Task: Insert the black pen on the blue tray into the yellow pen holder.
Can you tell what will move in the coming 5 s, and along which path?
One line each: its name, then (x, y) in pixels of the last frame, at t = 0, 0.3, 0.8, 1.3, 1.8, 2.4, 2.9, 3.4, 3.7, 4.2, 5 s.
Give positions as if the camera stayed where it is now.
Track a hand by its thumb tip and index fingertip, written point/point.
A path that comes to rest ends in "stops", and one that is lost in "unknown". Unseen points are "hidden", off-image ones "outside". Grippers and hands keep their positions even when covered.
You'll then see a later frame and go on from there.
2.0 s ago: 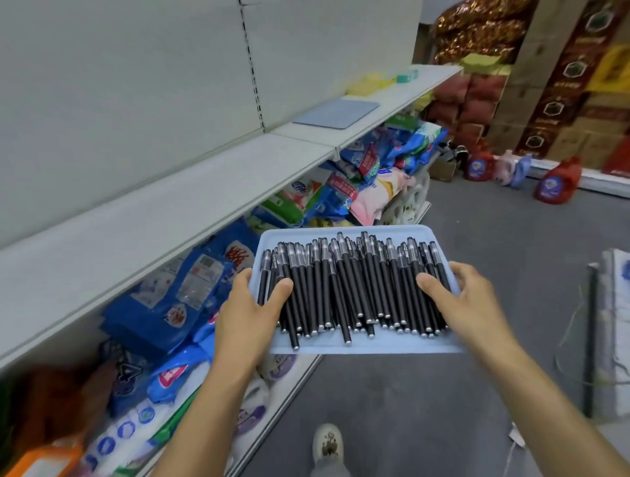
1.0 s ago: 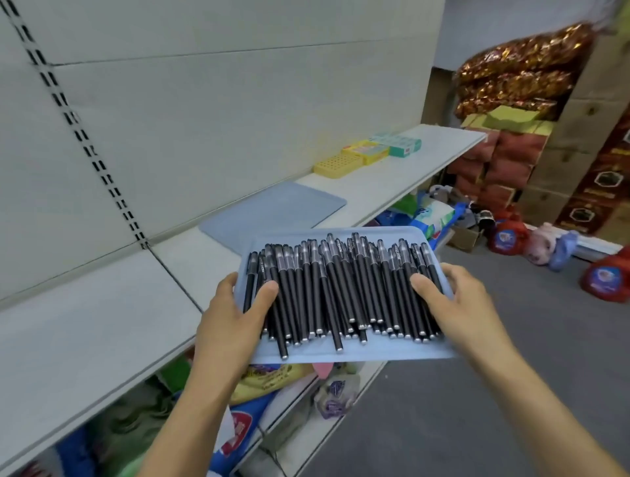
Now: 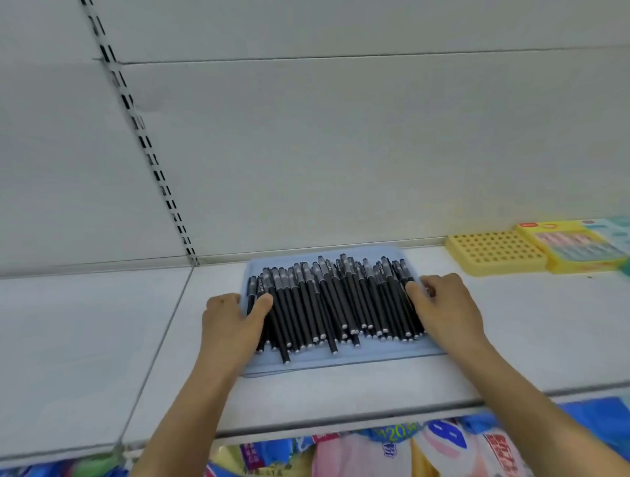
blue tray of black pens: (335, 309) (350, 300) (384, 294) (394, 289) stops
black pen: hidden hidden hidden hidden (501, 189) (466, 207) (471, 206) stops
bunch of black pens: hidden hidden hidden (324, 290) (380, 243) (418, 239) (437, 229) (438, 235) (459, 230) hidden hidden
black pen: hidden hidden hidden hidden hidden hidden (499, 190) (475, 210) stops
black pen: hidden hidden hidden hidden hidden hidden hidden hidden hidden (501, 200) (485, 206)
black pen: hidden hidden hidden hidden hidden hidden hidden hidden hidden (456, 238) (532, 195)
left hand: (267, 293)/(246, 322) (289, 287)/(263, 306) (315, 275)/(278, 280) (337, 276)/(304, 266) (376, 221)/(386, 220) (415, 220)/(423, 218) (439, 210)/(445, 207) (434, 217)/(444, 213) (456, 212)/(465, 209) (454, 215)/(462, 209) (512, 237)/(496, 225)
right hand: (413, 283)/(425, 306) (425, 275)/(443, 299) (439, 266)/(452, 272) (362, 280)/(391, 279) (491, 194)/(490, 204) (461, 216)/(466, 225) (489, 201)/(491, 204) (470, 219)/(472, 223) (473, 225)/(476, 231) (494, 209)/(493, 210) (517, 207)/(517, 207)

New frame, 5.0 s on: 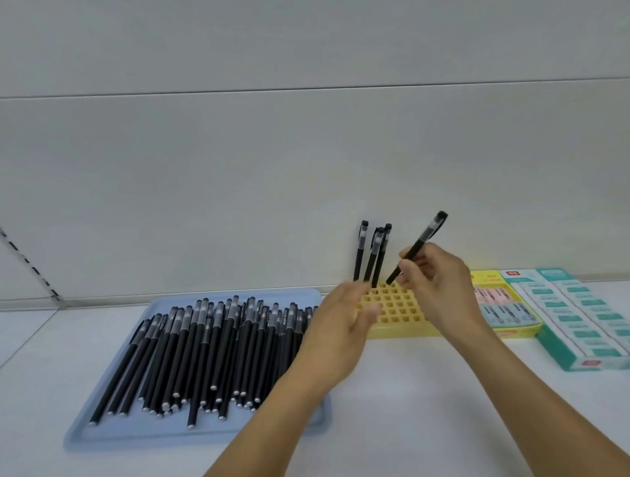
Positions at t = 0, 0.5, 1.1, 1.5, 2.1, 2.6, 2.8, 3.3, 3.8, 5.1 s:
black pen: (416, 248) (389, 254) stops
black pen: hidden hidden hidden (312, 307) (415, 251) (402, 253) stops
bunch of black pens: hidden hidden hidden (190, 307) (303, 297) (346, 298) (336, 300) (335, 303) (352, 297) hidden
black pen: hidden hidden hidden hidden hidden (363, 291) (431, 248) (415, 256) stops
black pen: hidden hidden hidden hidden hidden hidden hidden hidden (412, 274) (423, 253)
left hand: (380, 301)/(377, 281) (380, 330)/(376, 303) (239, 335)/(190, 317) (194, 301)/(197, 297) (313, 285)/(327, 282) (355, 286)/(374, 288) (350, 285)/(363, 285) (347, 288)/(361, 286) (369, 290)/(388, 290) (381, 306)/(388, 316)
right hand: (402, 260)/(400, 261) (383, 269)/(385, 274) (258, 342)/(292, 349) (302, 306)/(303, 324) (410, 253)/(405, 257) (362, 268)/(366, 286) (434, 235)/(432, 249) (415, 252)/(414, 260) (418, 242)/(417, 259) (456, 236)/(453, 243)

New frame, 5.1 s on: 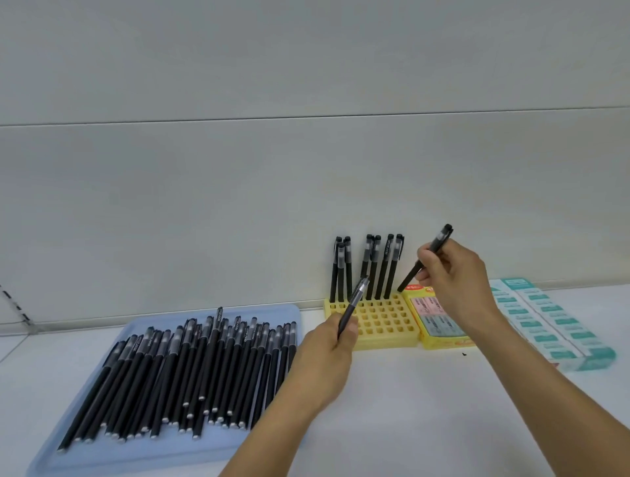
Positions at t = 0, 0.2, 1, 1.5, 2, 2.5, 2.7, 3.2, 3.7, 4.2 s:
black pen: (425, 258) (414, 266) (405, 265) (399, 264) (399, 264) (399, 264) (399, 264) hidden hidden hidden
black pen: (348, 315) (340, 305) (369, 279) (339, 276) hidden hidden hidden hidden hidden hidden
black pen: hidden hidden hidden hidden hidden (260, 354) (298, 312) (361, 270) (346, 275) hidden
bunch of black pens: hidden hidden hidden hidden hidden (175, 348) (183, 335) (240, 332) (260, 331) (278, 328)
left hand: (354, 318)/(361, 328) (345, 312)/(357, 320) (369, 350)/(354, 319) (358, 348)/(347, 324) (236, 337)/(193, 323) (188, 329)/(181, 326) (192, 312)/(204, 313) (255, 303)/(267, 302) (272, 304)/(285, 300) (292, 304)/(300, 300)
right hand: (422, 250)/(419, 257) (415, 258)/(409, 264) (369, 255)/(371, 271) (335, 263)/(346, 279) (259, 330)/(298, 350) (256, 341)/(271, 352) (293, 306)/(297, 319) (357, 273)/(360, 282) (339, 272)/(357, 282) (377, 230)/(375, 239)

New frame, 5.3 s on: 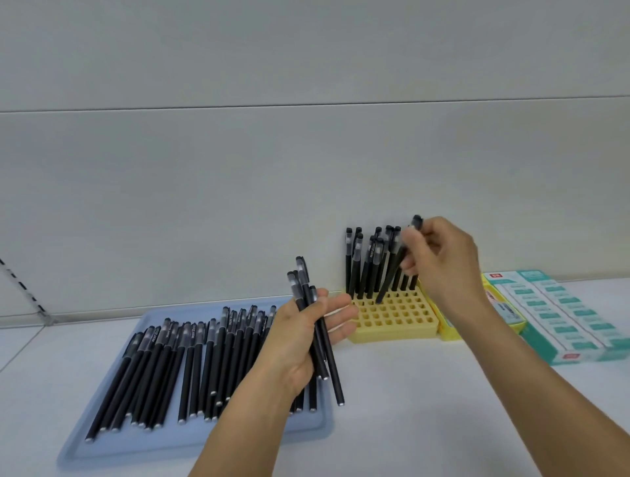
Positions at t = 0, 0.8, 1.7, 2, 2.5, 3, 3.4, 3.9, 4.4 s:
bunch of black pens: (315, 328) (318, 327) (309, 320) (315, 319) (349, 330) (337, 333) (335, 331) hidden hidden
black pen: (399, 260) (386, 266) hidden hidden hidden hidden hidden hidden hidden
black pen: hidden hidden hidden hidden (394, 284) (420, 259) (404, 265) hidden hidden
black pen: hidden hidden hidden hidden hidden hidden hidden (375, 316) (424, 257)
black pen: hidden hidden hidden hidden hidden hidden hidden (364, 323) (345, 325)
left hand: (329, 294)/(335, 293) (326, 294)/(333, 292) (316, 294)/(326, 286) (325, 292)/(336, 287) (370, 296)/(387, 297) (349, 301)/(364, 298) (347, 296)/(362, 295) (374, 285)/(390, 281) (353, 289)/(363, 287)
right hand: (406, 227)/(406, 237) (389, 247)/(396, 254) (402, 256)/(406, 265) (392, 271)/(399, 275) (400, 251)/(396, 263) (425, 251)/(422, 248) (405, 260)/(404, 264) (372, 311)/(373, 317) (422, 264)/(426, 264)

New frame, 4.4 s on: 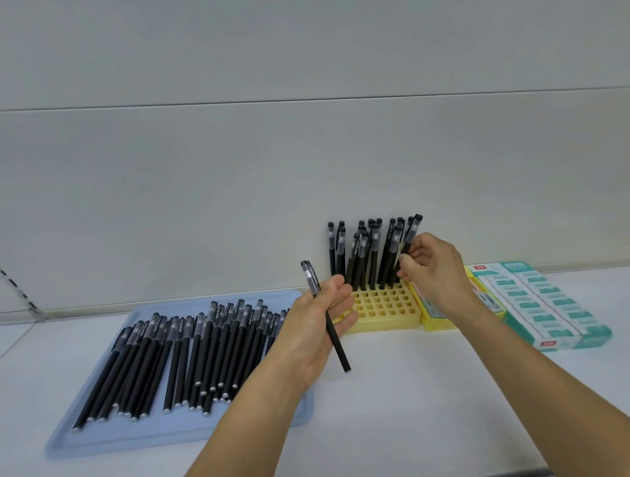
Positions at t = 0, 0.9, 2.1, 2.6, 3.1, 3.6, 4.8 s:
black pen: (326, 316) (429, 250) (399, 258) (399, 258) hidden hidden hidden
black pen: hidden hidden hidden (319, 285) (343, 266) hidden hidden
black pen: hidden hidden hidden (199, 305) (256, 293) (321, 288) hidden
black pen: hidden hidden hidden (191, 305) (250, 292) (306, 287) (358, 291)
left hand: (335, 281)/(346, 279) (371, 328)/(368, 304) (231, 333)/(195, 318) (198, 304)/(207, 291) (254, 291)/(266, 290) (308, 291)/(326, 289) (355, 306)/(355, 308)
right hand: (404, 257)/(407, 256) (420, 256)/(415, 256) (239, 329)/(266, 332) (317, 278)/(319, 284) (339, 267)/(344, 275) (325, 265)/(326, 276) (355, 280)/(363, 290)

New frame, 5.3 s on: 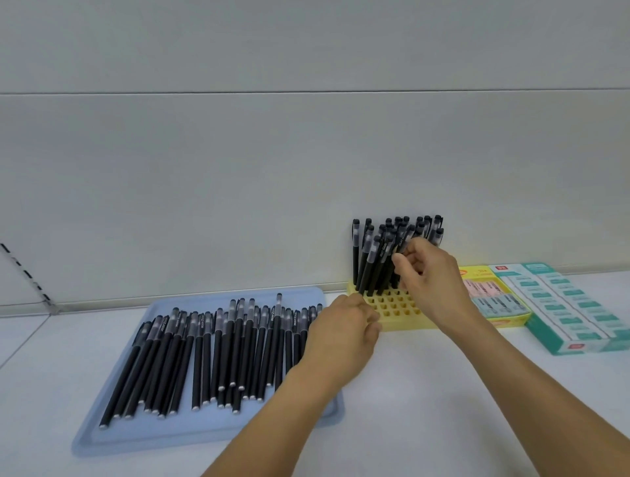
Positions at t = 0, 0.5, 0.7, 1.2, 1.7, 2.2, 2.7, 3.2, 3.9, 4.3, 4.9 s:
black pen: hidden hidden hidden hidden (289, 315) (424, 254) (398, 264) hidden hidden hidden hidden
bunch of black pens: hidden hidden hidden hidden (220, 315) (305, 303) (327, 300) (352, 294) (359, 314) hidden hidden
black pen: hidden hidden hidden hidden hidden hidden hidden hidden hidden (431, 271) (420, 261)
left hand: (377, 316)/(378, 314) (319, 314)/(303, 288) (277, 327)/(222, 310) (242, 326)/(226, 319) (228, 309)/(230, 311) (312, 282)/(320, 273) (335, 280)/(347, 275) (364, 293)/(382, 301) (375, 292)/(393, 295) (393, 297)/(406, 297) (384, 300)/(400, 306)
right hand: (396, 254)/(400, 263) (373, 266)/(388, 272) (279, 336)/(316, 345) (269, 331)/(289, 335) (286, 320)/(303, 327) (413, 264)/(416, 268) (393, 275)/(402, 273) (443, 239)/(443, 248) (411, 256)/(415, 262) (433, 254)/(436, 263) (422, 253)/(425, 253)

